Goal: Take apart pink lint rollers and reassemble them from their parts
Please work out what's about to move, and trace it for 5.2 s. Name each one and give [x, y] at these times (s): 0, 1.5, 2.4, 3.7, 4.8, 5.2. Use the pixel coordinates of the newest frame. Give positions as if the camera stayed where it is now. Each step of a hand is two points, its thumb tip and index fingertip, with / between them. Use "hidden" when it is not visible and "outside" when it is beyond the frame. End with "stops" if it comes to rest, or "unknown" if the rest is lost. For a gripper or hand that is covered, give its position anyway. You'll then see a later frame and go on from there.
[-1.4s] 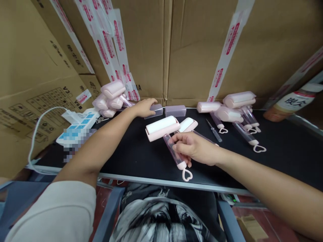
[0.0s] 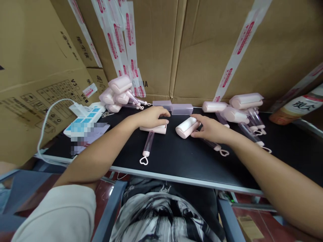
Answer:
pink lint roller frame with heart-loop handle: [198, 132] [189, 152] [199, 143] [204, 139] stops
white adhesive roll: [186, 125] [188, 130] [172, 114] [183, 115] [188, 115] [188, 115]
left hand: [167, 122]/[169, 118] [196, 140]/[192, 130] [178, 105]/[173, 103] [184, 106]/[166, 105] [175, 123]/[173, 117] [176, 126]/[176, 120]
right hand: [191, 134]/[189, 116] [193, 137]/[196, 126] [191, 128]/[193, 125] [196, 123]/[188, 112] [193, 118]/[194, 111] [201, 114]/[200, 110]

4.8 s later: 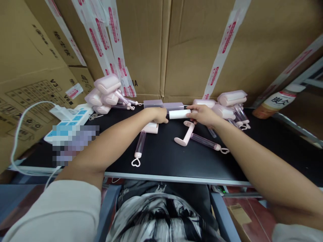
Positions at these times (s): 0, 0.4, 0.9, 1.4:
left hand: [167, 123]/[165, 116] [168, 125]/[168, 119] [173, 115]/[169, 102] [170, 117]/[167, 104]
right hand: [184, 117]/[185, 110] [191, 112]/[190, 109] [189, 112]/[188, 111] [187, 114]/[182, 107]

